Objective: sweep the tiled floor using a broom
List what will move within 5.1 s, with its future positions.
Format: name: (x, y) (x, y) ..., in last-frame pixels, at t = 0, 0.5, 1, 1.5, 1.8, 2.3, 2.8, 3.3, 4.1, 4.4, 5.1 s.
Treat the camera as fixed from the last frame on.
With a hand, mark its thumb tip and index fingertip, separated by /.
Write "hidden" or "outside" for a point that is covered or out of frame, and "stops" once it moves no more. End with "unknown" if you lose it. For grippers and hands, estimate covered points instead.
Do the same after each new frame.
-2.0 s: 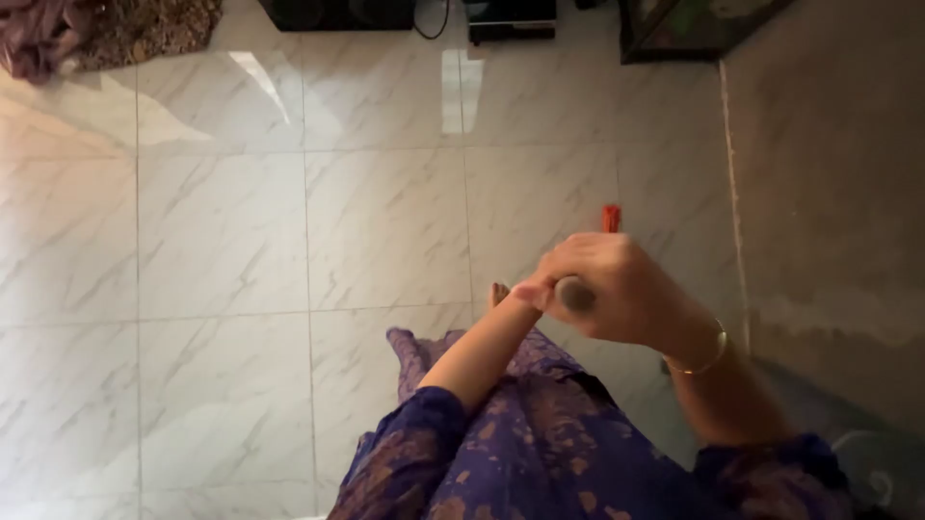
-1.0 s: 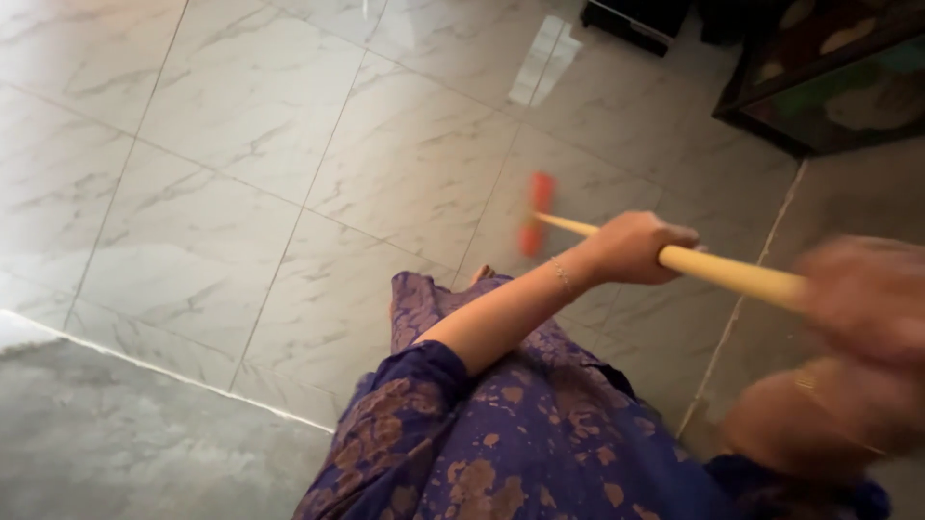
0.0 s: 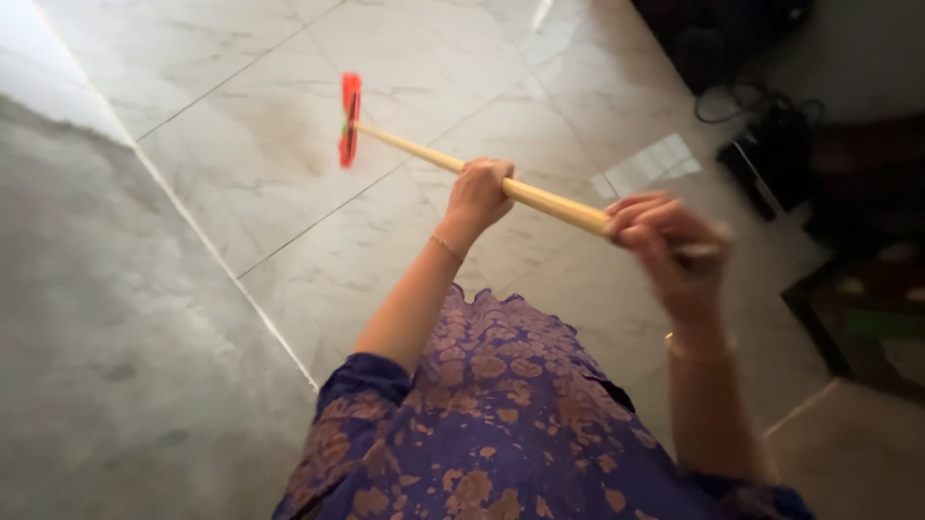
broom with yellow handle and red head: (457, 166) (384, 296) (296, 218) (324, 311) (357, 267) (441, 94) (632, 110) (492, 29) outside outside (247, 109)
left hand: (517, 176)/(507, 182) (415, 292)/(408, 295) (345, 212)/(339, 222) (372, 297)/(367, 299) (407, 247)/(402, 253) (489, 133)/(481, 134) (599, 158)/(625, 158) (531, 97)/(528, 98) (515, 72)/(510, 66) (388, 0)/(384, 6) (319, 132)/(313, 145)
right hand: (630, 222)/(631, 237) (405, 214)/(434, 245) (255, 378)/(296, 364) (309, 273)/(363, 287) (335, 288)/(407, 289) (465, 238)/(520, 232) (585, 98)/(635, 105) (554, 61)/(591, 86) outside outside outside

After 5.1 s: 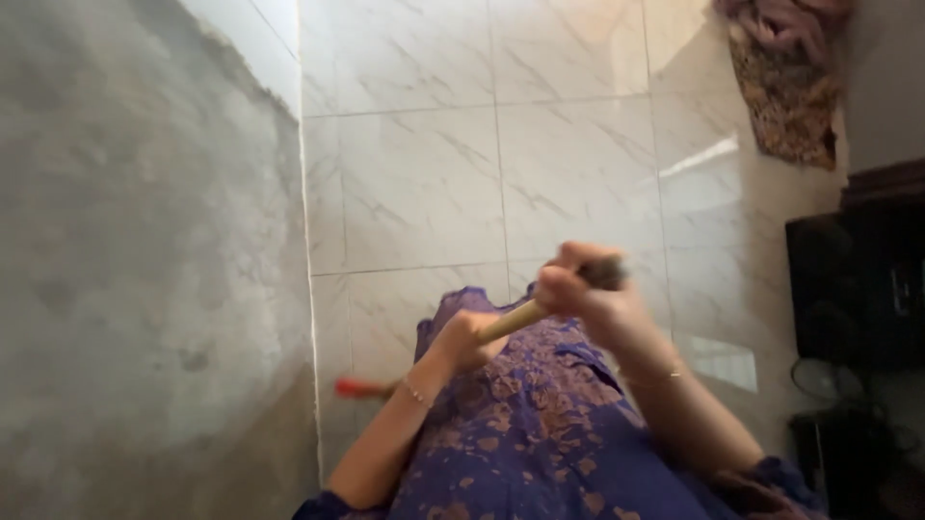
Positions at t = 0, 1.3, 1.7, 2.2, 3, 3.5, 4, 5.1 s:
broom with yellow handle and red head: (484, 334) (470, 184) (549, 81) (552, 32) (518, 12) outside outside outside
left hand: (509, 331)/(497, 340) (493, 202)/(488, 204) (564, 108)/(549, 127) (558, 66)/(549, 83) (538, 59)/(525, 75) outside (454, 11)/(446, 15) outside
right hand: (557, 274)/(584, 299) (509, 61)/(549, 72) (574, 45)/(623, 51) (601, 49)/(641, 36) (507, 17)/(560, 4) outside outside outside

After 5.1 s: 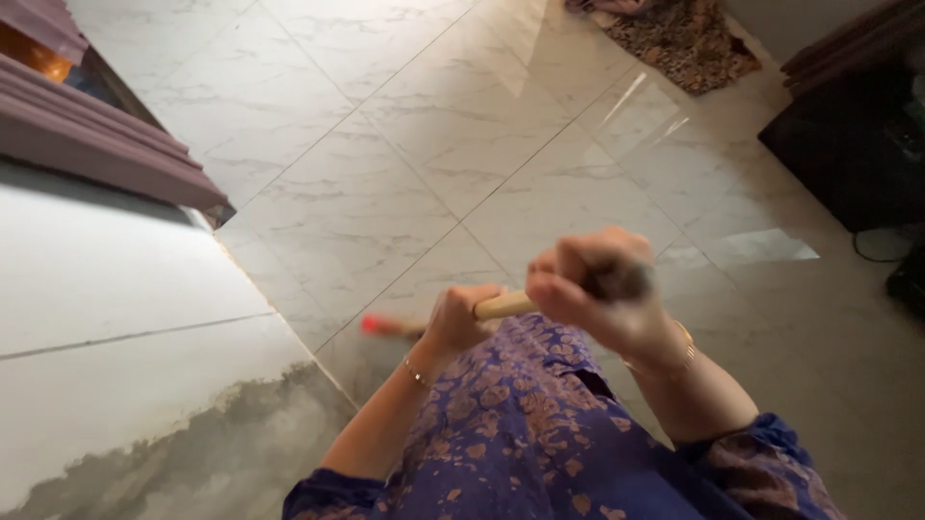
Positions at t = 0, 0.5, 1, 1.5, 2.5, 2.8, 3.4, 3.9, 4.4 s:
broom with yellow handle and red head: (483, 309) (513, 167) (716, 233) (646, 158) (736, 99) (599, 10) outside outside outside
left hand: (501, 307)/(494, 311) (539, 196)/(519, 194) (728, 286)/(735, 279) (634, 193)/(626, 193) (690, 175)/(700, 171) (590, 80)/(594, 75) (537, 59)/(530, 57) (492, 55)/(493, 54) outside
right hand: (526, 278)/(577, 300) (538, 315)/(561, 314) (719, 195)/(761, 212) (734, 163)/(764, 192) outside/(725, 6) outside outside outside outside

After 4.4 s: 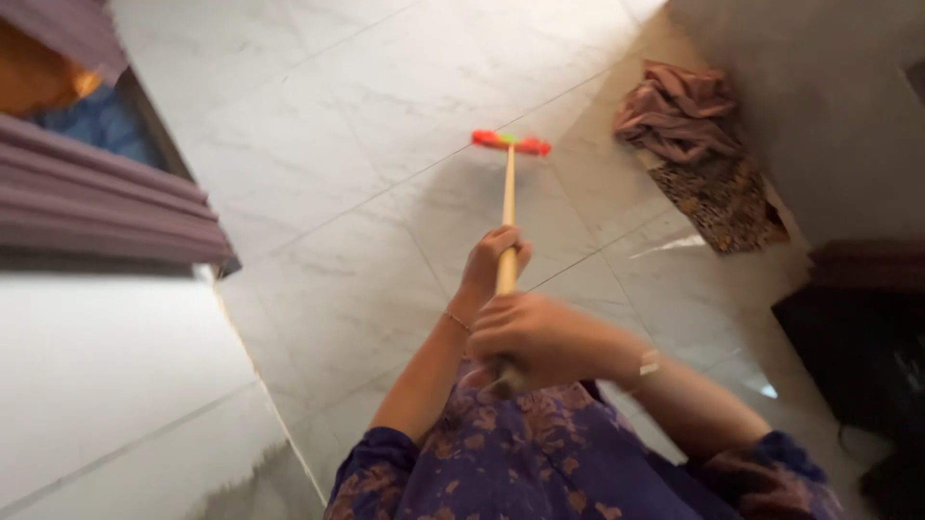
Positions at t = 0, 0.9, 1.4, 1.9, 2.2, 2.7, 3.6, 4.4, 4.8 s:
broom with yellow handle and red head: (509, 231) (528, 196) (424, 157) (298, 244) (325, 165) (285, 82) (364, 14) (295, 73) outside
left hand: (527, 250)/(515, 255) (560, 197)/(545, 209) (470, 165)/(460, 176) (356, 254)/(347, 263) (390, 181)/(383, 187) (365, 121)/(352, 135) (412, 68)/(404, 74) (346, 108)/(341, 126) (381, 24)/(368, 40)
right hand: (478, 388)/(496, 370) (554, 222)/(598, 216) (408, 236)/(441, 208) (296, 180)/(332, 188) (268, 234)/(294, 214) (169, 92)/(214, 65) (307, 94)/(309, 83) outside (235, 15)/outside

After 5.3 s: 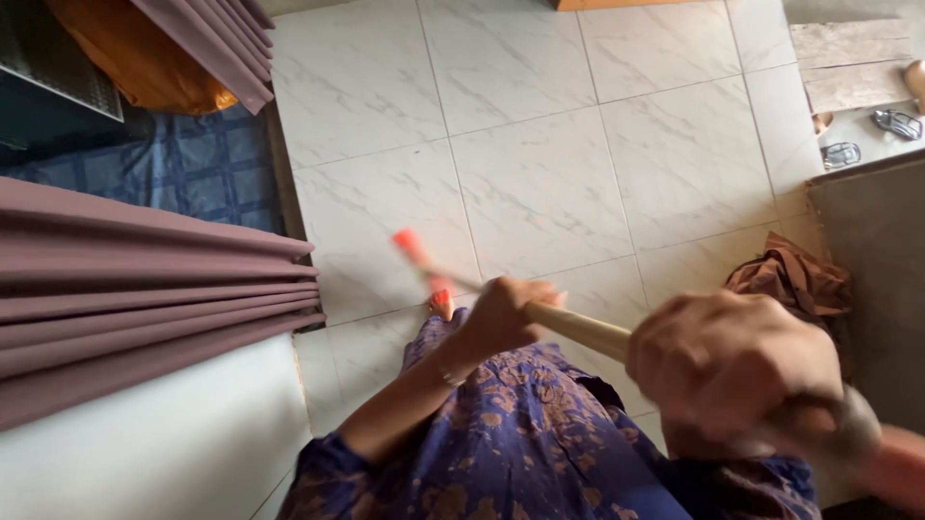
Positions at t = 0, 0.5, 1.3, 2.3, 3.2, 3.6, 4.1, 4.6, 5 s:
broom with yellow handle and red head: (538, 312) (495, 259) (443, 119) (490, 32) outside outside outside outside outside
left hand: (545, 302)/(533, 314) (525, 265)/(518, 274) (459, 171)/(462, 173) (527, 90)/(512, 100) (498, 51)/(483, 60) (462, 20)/(446, 26) (402, 67)/(386, 72) outside outside
right hand: (778, 425)/(695, 418) (589, 289)/(575, 309) (520, 12)/(548, 35) (447, 24)/(476, 12) outside outside outside outside outside

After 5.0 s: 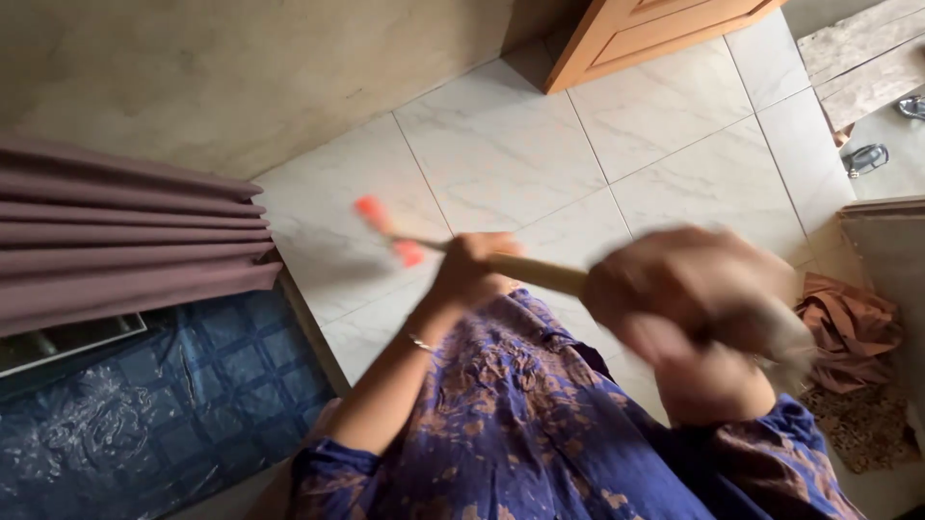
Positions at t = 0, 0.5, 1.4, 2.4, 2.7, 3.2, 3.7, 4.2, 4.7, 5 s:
broom with yellow handle and red head: (499, 264) (626, 225) (654, 139) (831, 76) (797, 111) (835, 109) (818, 344) (877, 292) (866, 260) (883, 415)
left hand: (508, 262)/(503, 272) (613, 235)/(597, 239) (613, 188)/(607, 181) (773, 147)/(749, 137) (745, 173)/(738, 168) (766, 169)/(761, 159) (742, 389)/(721, 366) (780, 318)/(791, 322) (791, 311)/(787, 305) (784, 440)/(783, 437)
right hand: (626, 342)/(657, 352) (724, 285)/(794, 319) (823, 95)/(819, 137) outside outside (778, 127)/(797, 156) outside outside (904, 341)/(899, 343) outside

